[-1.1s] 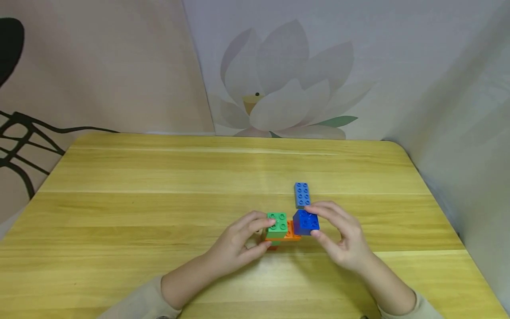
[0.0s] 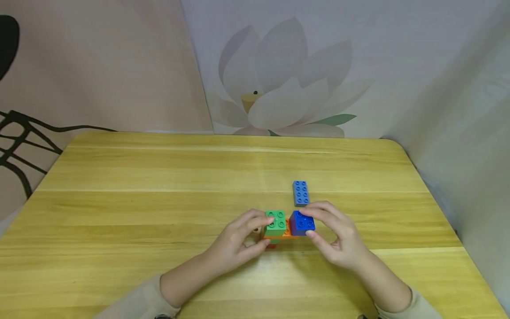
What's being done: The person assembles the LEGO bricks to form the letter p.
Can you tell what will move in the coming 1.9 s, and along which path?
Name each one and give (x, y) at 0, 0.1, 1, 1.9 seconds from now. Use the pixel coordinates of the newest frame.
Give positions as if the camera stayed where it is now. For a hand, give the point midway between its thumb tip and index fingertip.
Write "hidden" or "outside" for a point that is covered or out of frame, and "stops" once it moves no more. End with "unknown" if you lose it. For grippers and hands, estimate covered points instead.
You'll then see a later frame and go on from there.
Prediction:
right hand: (299, 222) (300, 222) (304, 216) (311, 189)

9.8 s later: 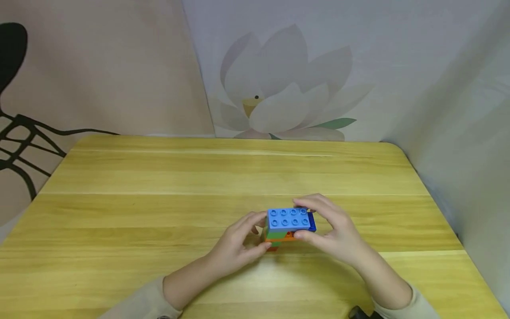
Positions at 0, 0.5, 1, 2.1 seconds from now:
dark blue square brick: (311, 224) (307, 228) (306, 224) (294, 210)
light blue long brick: (288, 220) (288, 219) (287, 213) (279, 195)
left hand: (266, 229) (265, 229) (265, 226) (261, 214)
right hand: (290, 218) (301, 222) (300, 217) (287, 197)

